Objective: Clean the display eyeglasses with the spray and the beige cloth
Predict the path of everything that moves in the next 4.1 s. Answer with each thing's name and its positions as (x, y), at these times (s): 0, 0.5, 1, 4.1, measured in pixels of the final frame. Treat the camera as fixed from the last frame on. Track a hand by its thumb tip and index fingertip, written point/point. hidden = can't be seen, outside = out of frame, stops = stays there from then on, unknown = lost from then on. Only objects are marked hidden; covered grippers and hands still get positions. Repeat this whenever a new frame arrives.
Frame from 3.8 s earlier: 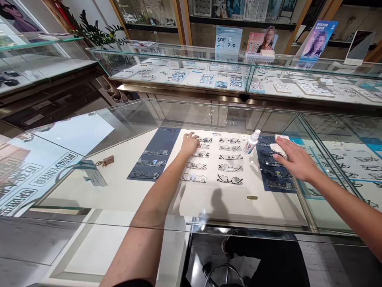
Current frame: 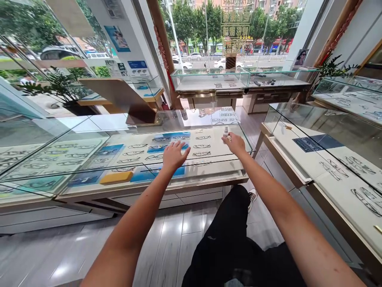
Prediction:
beige cleaning cloth: (227, 139) (276, 147) hidden (244, 144)
left hand: (189, 148)/(184, 144) (189, 146)/(186, 149) (193, 148)/(190, 143) (207, 205)/(207, 201)
right hand: (223, 137)/(226, 138) (272, 146)/(272, 148) (302, 165)/(306, 166) (240, 146)/(241, 147)

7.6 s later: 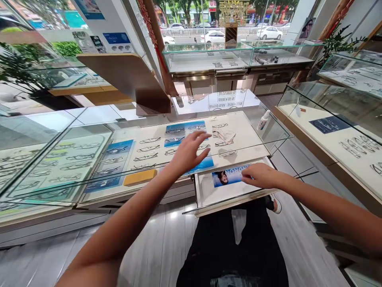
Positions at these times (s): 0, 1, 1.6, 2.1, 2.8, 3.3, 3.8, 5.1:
beige cleaning cloth: (224, 138) (148, 135) stops
bunch of thin-framed eyeglasses: (227, 156) (224, 149) (224, 149) (226, 149) (228, 129) (228, 119) (229, 111) (231, 116)
left hand: (209, 149)/(212, 138) (146, 136)/(139, 134) stops
right hand: (242, 179)/(251, 183) (231, 154)/(229, 151) (228, 151)/(228, 149) (227, 154)/(227, 150) (233, 128)/(233, 130) unknown

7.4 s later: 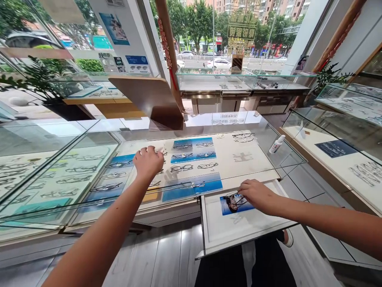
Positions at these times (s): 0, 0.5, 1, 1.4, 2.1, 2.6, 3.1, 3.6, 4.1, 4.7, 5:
bunch of dark-framed eyeglasses: (237, 200) (237, 126) (238, 127) (238, 130) (239, 130) (238, 128) (237, 126) (238, 127) (240, 129) (243, 130) (243, 130)
right hand: (244, 194)/(238, 196) (243, 125)/(241, 128) (241, 127)/(240, 128) (244, 130)/(242, 131) (244, 129)/(239, 130) (244, 129)/(241, 131) stops

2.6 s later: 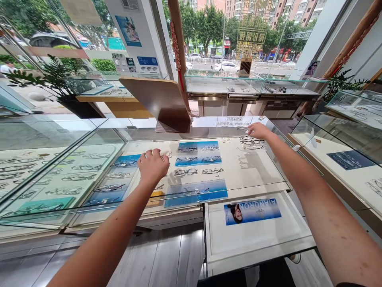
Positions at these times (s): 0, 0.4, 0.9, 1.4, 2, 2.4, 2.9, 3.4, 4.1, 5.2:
white drawer with dark label: (170, 218) (170, 218) (170, 218) (170, 218) (170, 218) (170, 218) (146, 223) (146, 221) hidden (143, 245)
thin-rimmed eyeglasses with white tag: (196, 191) (196, 191) (196, 191) (196, 191) (196, 191) (196, 191) (196, 191) (196, 191) (196, 191) (194, 203)
left hand: (163, 155)/(158, 151) (164, 155)/(158, 151) (164, 155)/(158, 151) (164, 155)/(158, 151) (164, 155)/(158, 151) (165, 154)/(155, 145) (173, 212)/(172, 217) (174, 213)/(174, 220) unknown

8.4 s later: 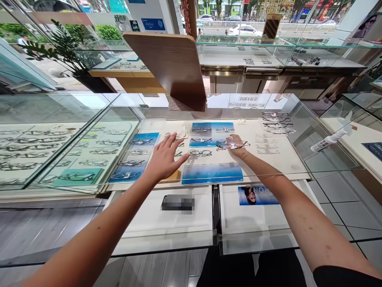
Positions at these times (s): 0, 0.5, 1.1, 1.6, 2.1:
dark-rimmed eyeglasses: (230, 143) (229, 150) (250, 139) hidden hidden
right hand: (228, 144)/(226, 145) (224, 156)/(224, 149) (259, 142)/(253, 143) unknown

